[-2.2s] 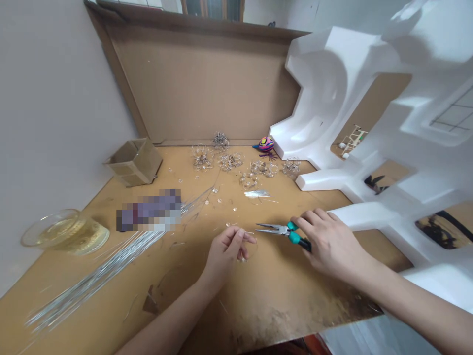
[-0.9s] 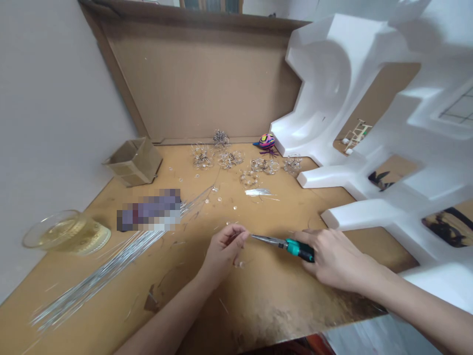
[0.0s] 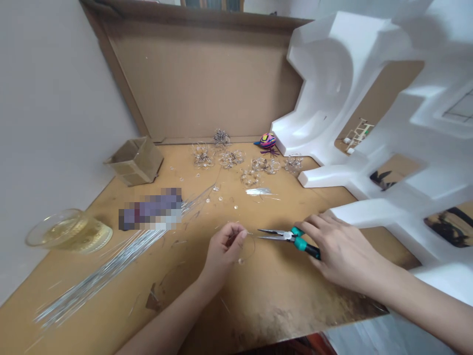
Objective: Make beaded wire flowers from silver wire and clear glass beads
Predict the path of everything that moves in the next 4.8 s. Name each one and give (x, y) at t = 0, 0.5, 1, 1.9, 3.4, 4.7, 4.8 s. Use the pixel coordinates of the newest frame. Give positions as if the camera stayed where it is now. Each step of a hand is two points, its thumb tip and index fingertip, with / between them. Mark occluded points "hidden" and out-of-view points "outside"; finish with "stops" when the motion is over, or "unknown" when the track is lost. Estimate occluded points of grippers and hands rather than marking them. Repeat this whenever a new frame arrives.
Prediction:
teal-handled needle-nose pliers: (293, 237) (286, 239) (285, 238) (286, 239) (292, 250) (267, 259) (266, 258)
wire ring with clear beads: (245, 249) (246, 252) (245, 252) (244, 250) (234, 244) (234, 240) (234, 239)
left hand: (247, 233)/(243, 239) (250, 235)/(247, 242) (249, 235)/(246, 242) (245, 229)/(242, 236) (234, 223)/(232, 230) (235, 227)/(234, 232) (235, 227)/(234, 233)
right hand: (307, 245)/(301, 237) (299, 243)/(299, 239) (312, 242)/(299, 237) (300, 243)/(300, 239) (301, 271)/(287, 263) (273, 276)/(263, 274) (272, 277)/(263, 275)

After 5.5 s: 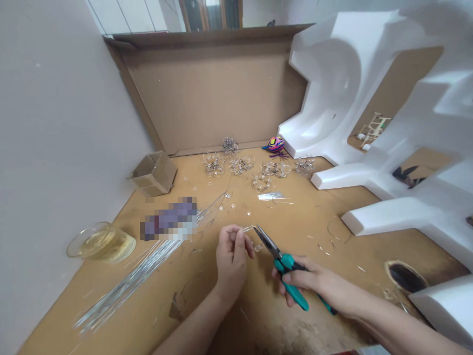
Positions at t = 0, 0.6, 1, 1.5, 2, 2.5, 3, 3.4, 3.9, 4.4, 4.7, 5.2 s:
teal-handled needle-nose pliers: (282, 262) (294, 261) (303, 262) (298, 254) (303, 266) (304, 265) (302, 263) (301, 257) (298, 257) (296, 258) (300, 260) (302, 263)
wire ring with clear beads: (253, 240) (252, 237) (255, 237) (260, 232) (255, 229) (257, 231) (257, 232) (256, 229) (266, 243) (256, 234) stops
left hand: (243, 232)/(243, 235) (254, 247)/(259, 248) (259, 255)/(271, 251) (266, 244)/(267, 251) (261, 244)/(266, 249) (262, 243)/(265, 248) (264, 244)/(266, 250) (263, 244)/(268, 245) (260, 237)/(261, 242) (261, 242)/(265, 246) stops
right hand: (284, 277)/(279, 278) (300, 279)/(295, 283) (309, 281)/(306, 284) (304, 272)/(295, 268) (312, 284)/(310, 290) (312, 284)/(311, 288) (311, 283)/(312, 286) (305, 274)/(304, 277) (303, 273)/(296, 272) (302, 272)/(297, 275) (307, 274)/(299, 281) (308, 278)/(302, 282)

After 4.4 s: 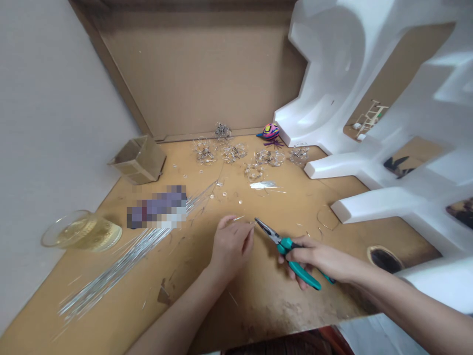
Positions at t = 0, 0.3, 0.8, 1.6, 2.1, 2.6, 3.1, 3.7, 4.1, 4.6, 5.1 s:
teal-handled needle-nose pliers: (284, 246) (287, 247) (289, 250) (294, 249) (290, 227) (290, 229) (289, 230) (288, 225) (278, 220) (281, 214) (281, 214)
wire ring with clear beads: (245, 223) (245, 223) (245, 225) (248, 229) (252, 243) (253, 245) (252, 245) (249, 237) (257, 229) (262, 230) (264, 243)
left hand: (250, 231)/(254, 235) (252, 235)/(259, 234) (251, 234)/(256, 236) (242, 219)/(241, 225) (254, 228)/(250, 233) (256, 230)/(253, 236) (256, 229)/(253, 236) (246, 220)/(245, 227) (244, 219)/(246, 220) (250, 223)/(255, 221) (257, 228)/(261, 237)
right hand: (289, 259)/(284, 262) (294, 261)/(286, 267) (294, 265)/(289, 268) (301, 264)/(290, 254) (301, 231)/(303, 225) (302, 233)/(303, 228) (302, 233)/(304, 229) (295, 232)/(289, 223) (279, 227)/(280, 214) (266, 216)/(257, 221) (269, 224)/(265, 234)

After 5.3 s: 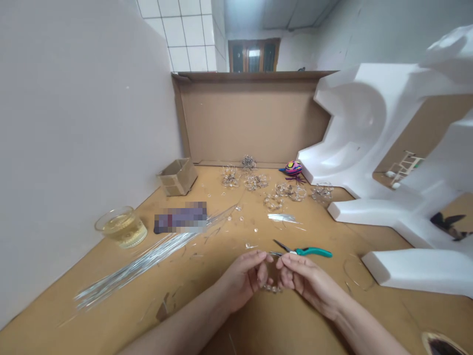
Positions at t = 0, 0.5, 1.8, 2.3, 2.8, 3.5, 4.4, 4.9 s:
wire ring with clear beads: (273, 274) (278, 261) (273, 260) (274, 264) (277, 263) (272, 259) (279, 273) (277, 265)
left hand: (265, 252)/(272, 260) (276, 264)/(278, 260) (276, 261)/(274, 262) (268, 253)/(271, 261) (273, 260)/(267, 260) (265, 250)/(273, 256) (273, 257)/(276, 262) (272, 257)/(264, 256)
right hand: (284, 257)/(278, 267) (294, 243)/(287, 248) (283, 260)/(278, 251) (284, 248)/(281, 269) (289, 244)/(285, 259) (280, 269)/(274, 251) (283, 256)/(278, 250) (284, 260)/(282, 256)

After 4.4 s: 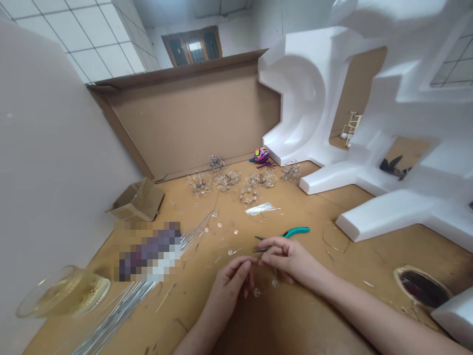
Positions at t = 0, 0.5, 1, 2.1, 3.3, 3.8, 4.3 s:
wire ring with clear beads: (262, 275) (259, 269) (257, 275) (266, 305) stops
left hand: (253, 261)/(259, 264) (251, 263)/(244, 263) (253, 268)/(253, 259) (242, 256)/(245, 253) (281, 210)/(273, 209) (277, 211)/(277, 211) (266, 209)/(266, 210)
right hand: (262, 257)/(259, 249) (263, 260)/(263, 255) (260, 256)/(265, 264) (266, 279)/(265, 285) (269, 280)/(266, 281) stops

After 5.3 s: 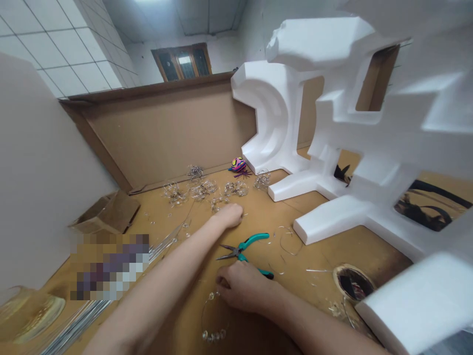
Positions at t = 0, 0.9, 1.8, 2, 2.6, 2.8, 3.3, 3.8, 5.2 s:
short silver wire piece: hidden (209, 244) hidden hidden hidden (214, 271) (211, 272) stops
left hand: (238, 217)/(240, 217) (211, 240)/(209, 244) (214, 280)/(216, 282) (215, 280)/(217, 281) (213, 279)/(216, 286) (213, 273)/(213, 280) (210, 273)/(212, 278) (208, 272)/(209, 276) (205, 269)/(210, 272)
right hand: (225, 286)/(223, 290) (224, 243)/(233, 263) (227, 270)/(232, 278) (230, 271)/(233, 280) (229, 272)/(228, 280) (219, 272)/(217, 277) (212, 279)/(218, 277) (212, 275)/(217, 274) (253, 283)/(243, 245)

